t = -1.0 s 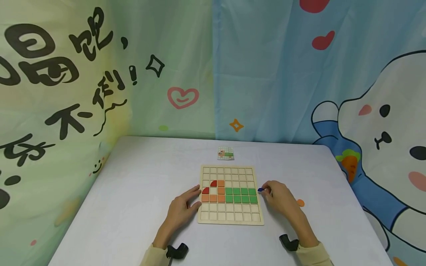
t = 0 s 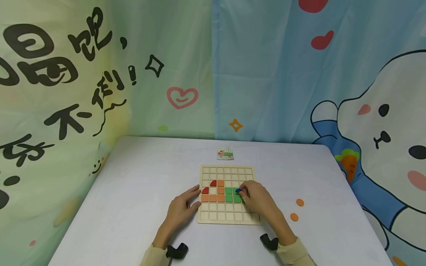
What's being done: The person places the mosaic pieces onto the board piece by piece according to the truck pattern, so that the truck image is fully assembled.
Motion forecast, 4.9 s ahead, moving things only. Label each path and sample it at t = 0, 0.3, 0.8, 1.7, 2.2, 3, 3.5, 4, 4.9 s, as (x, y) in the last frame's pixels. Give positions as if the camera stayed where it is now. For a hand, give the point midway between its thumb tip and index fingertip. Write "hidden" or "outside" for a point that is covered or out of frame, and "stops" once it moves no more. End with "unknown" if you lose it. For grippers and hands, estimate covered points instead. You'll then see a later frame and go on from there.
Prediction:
blue semicircle mosaic piece: (238, 191) (233, 191) (222, 192) (212, 191) stops
right hand: (244, 190) (239, 191) (229, 191) (219, 191) (220, 190) (229, 190) (245, 190) (260, 189) (286, 193)

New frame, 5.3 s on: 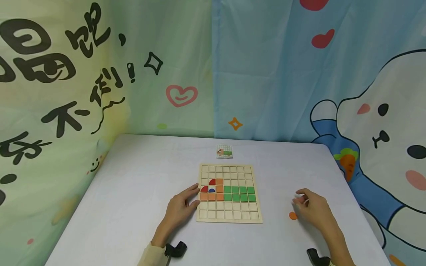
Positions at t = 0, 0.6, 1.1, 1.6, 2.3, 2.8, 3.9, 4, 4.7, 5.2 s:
orange round mosaic piece: (299, 201) (299, 201) (299, 201) (299, 201) (299, 201) (299, 201) (293, 201) (293, 201) (293, 200) (290, 201)

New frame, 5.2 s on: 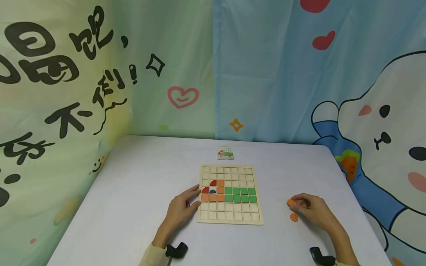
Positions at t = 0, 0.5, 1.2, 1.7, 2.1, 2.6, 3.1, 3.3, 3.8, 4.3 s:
orange round mosaic piece: (291, 202) (283, 203) (270, 205) (261, 205) (253, 207) (246, 207) stops
right hand: (294, 202) (286, 203) (272, 204) (264, 204) (256, 205) (249, 206) (248, 205) (248, 205) (252, 206) (265, 207)

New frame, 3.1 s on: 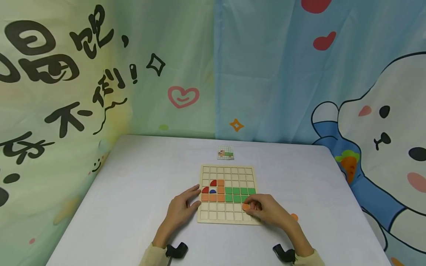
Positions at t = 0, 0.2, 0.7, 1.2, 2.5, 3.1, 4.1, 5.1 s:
orange round mosaic piece: (294, 217) (294, 217) (294, 217) (294, 217) (294, 217) (294, 217) (294, 217) (278, 213)
right hand: (248, 205) (248, 205) (252, 206) (265, 207) (297, 216) (297, 217) (297, 216) (280, 211)

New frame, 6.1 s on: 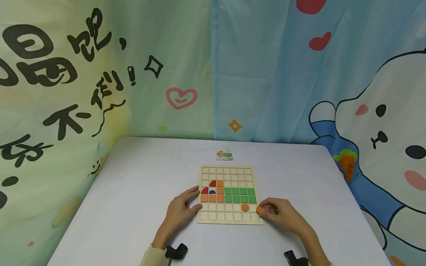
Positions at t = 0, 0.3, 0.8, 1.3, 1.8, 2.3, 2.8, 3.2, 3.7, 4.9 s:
orange round mosaic piece: (260, 210) (256, 211) (250, 209) (241, 209) (233, 209) (226, 209) (220, 208) (216, 208) (213, 206) (212, 207)
right hand: (263, 209) (259, 209) (252, 208) (244, 208) (236, 207) (230, 207) (224, 207) (220, 206) stops

